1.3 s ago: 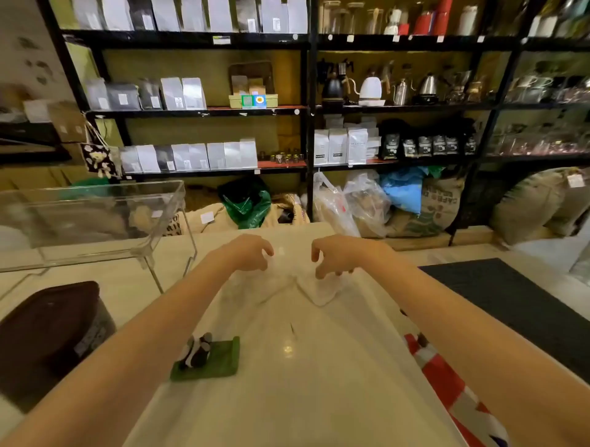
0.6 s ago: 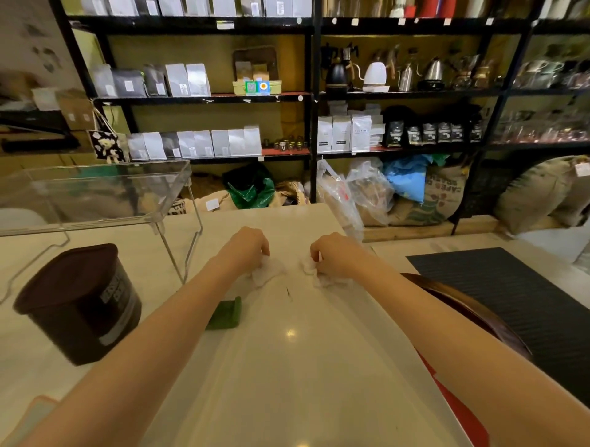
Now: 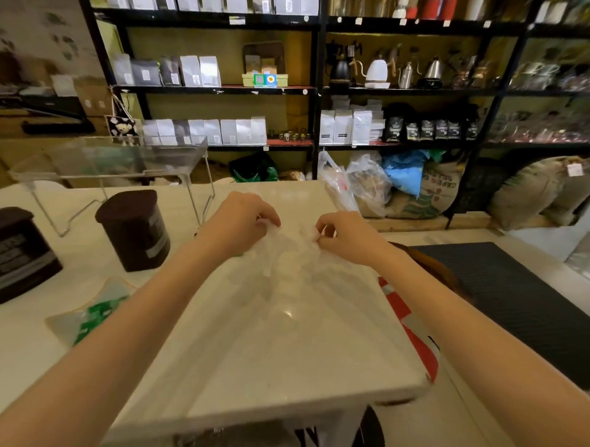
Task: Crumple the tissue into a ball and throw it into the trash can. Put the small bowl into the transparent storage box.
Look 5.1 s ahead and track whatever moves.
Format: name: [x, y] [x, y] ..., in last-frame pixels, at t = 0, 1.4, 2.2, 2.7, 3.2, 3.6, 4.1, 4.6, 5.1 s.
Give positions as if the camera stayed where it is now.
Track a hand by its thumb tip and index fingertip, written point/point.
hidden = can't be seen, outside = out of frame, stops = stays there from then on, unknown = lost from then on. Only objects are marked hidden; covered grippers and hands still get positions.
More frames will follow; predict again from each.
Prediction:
white tissue: [293, 263] outside outside outside hidden hidden hidden hidden hidden
small bowl with green candies: [94, 318] [94, 318] [94, 318] [94, 318] [94, 318] [94, 318] [112, 313] [85, 188] [137, 108]
left hand: [265, 218]/[281, 217] outside outside outside [46, 415]/[77, 354] [99, 321]/[68, 257] [110, 331]/[82, 293] [52, 195]/[72, 163] [127, 112]/[134, 107]
right hand: [317, 238]/[311, 233] outside outside outside [87, 425]/[109, 382] [136, 302]/[156, 264] [144, 291]/[137, 295] [123, 179]/[122, 183] [155, 105]/[158, 112]

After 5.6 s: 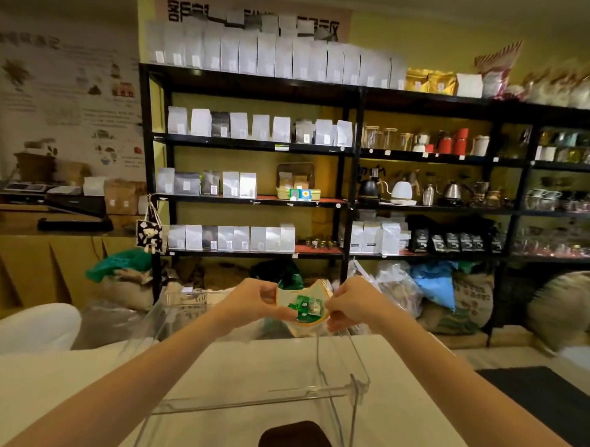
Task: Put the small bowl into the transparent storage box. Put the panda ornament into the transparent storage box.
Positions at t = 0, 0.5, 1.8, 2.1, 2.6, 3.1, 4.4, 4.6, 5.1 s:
panda ornament on green base: outside outside outside outside outside [436, 390] [305, 328] stops
left hand: [294, 318]/[292, 301] [298, 310]/[294, 301] outside/[419, 417] outside outside [433, 394]/[414, 357] [305, 331]/[298, 306] [306, 331]/[300, 304] [306, 337]/[299, 297]
right hand: [324, 305]/[327, 311] [326, 303]/[334, 312] outside/[442, 432] outside outside [458, 417]/[439, 362] [324, 342]/[319, 325] stops

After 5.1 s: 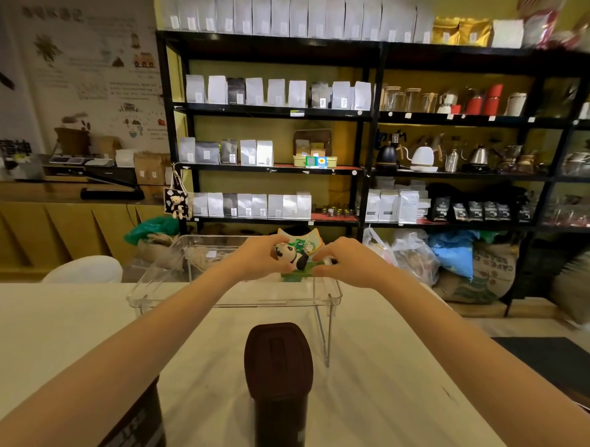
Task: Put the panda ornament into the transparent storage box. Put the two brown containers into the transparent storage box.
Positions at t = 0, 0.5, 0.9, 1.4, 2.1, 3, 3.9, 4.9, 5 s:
brown cocoa container: [278, 382] [278, 382] [278, 382] [278, 385] [241, 300] [209, 226] [199, 234] [198, 222] [198, 222]
left hand: [296, 265]/[293, 236] [277, 287]/[283, 259] [282, 400]/[254, 328] [275, 422]/[250, 355] [232, 342]/[214, 262] [194, 237]/[190, 203] [180, 243]/[179, 211] [43, 379]/[53, 312] [55, 431]/[47, 352]
right hand: [309, 269]/[308, 260] [313, 314]/[310, 272] [291, 418]/[305, 333] [286, 419]/[296, 353] [250, 338]/[257, 265] [201, 233]/[212, 208] [192, 245]/[205, 217] [97, 409]/[142, 313] outside/[154, 336]

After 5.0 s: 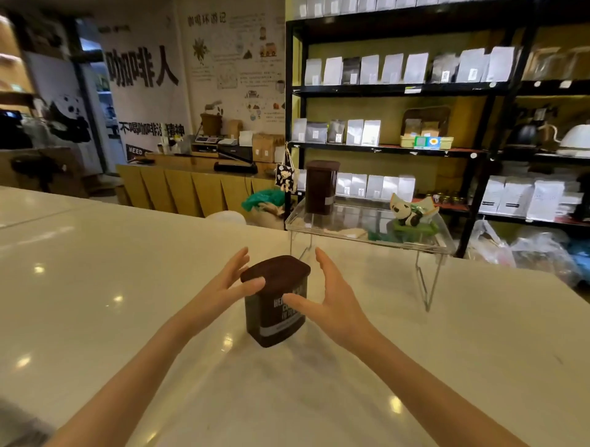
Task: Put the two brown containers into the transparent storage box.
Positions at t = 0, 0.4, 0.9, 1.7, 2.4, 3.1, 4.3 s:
brown Hershey's cocoa container: [276, 300] [277, 296] [279, 296] [329, 171] [356, 200] stops
left hand: [269, 276]/[252, 242] [263, 302]/[267, 288] [264, 302]/[270, 292] [319, 157]/[321, 157] [347, 189]/[350, 187] [350, 194]/[347, 191] [349, 185]/[343, 189]
right hand: [279, 293]/[312, 244] [260, 330]/[286, 286] [258, 328]/[286, 281] [322, 183]/[345, 142] [354, 207]/[351, 185] [359, 206]/[354, 190] [357, 201]/[353, 188]

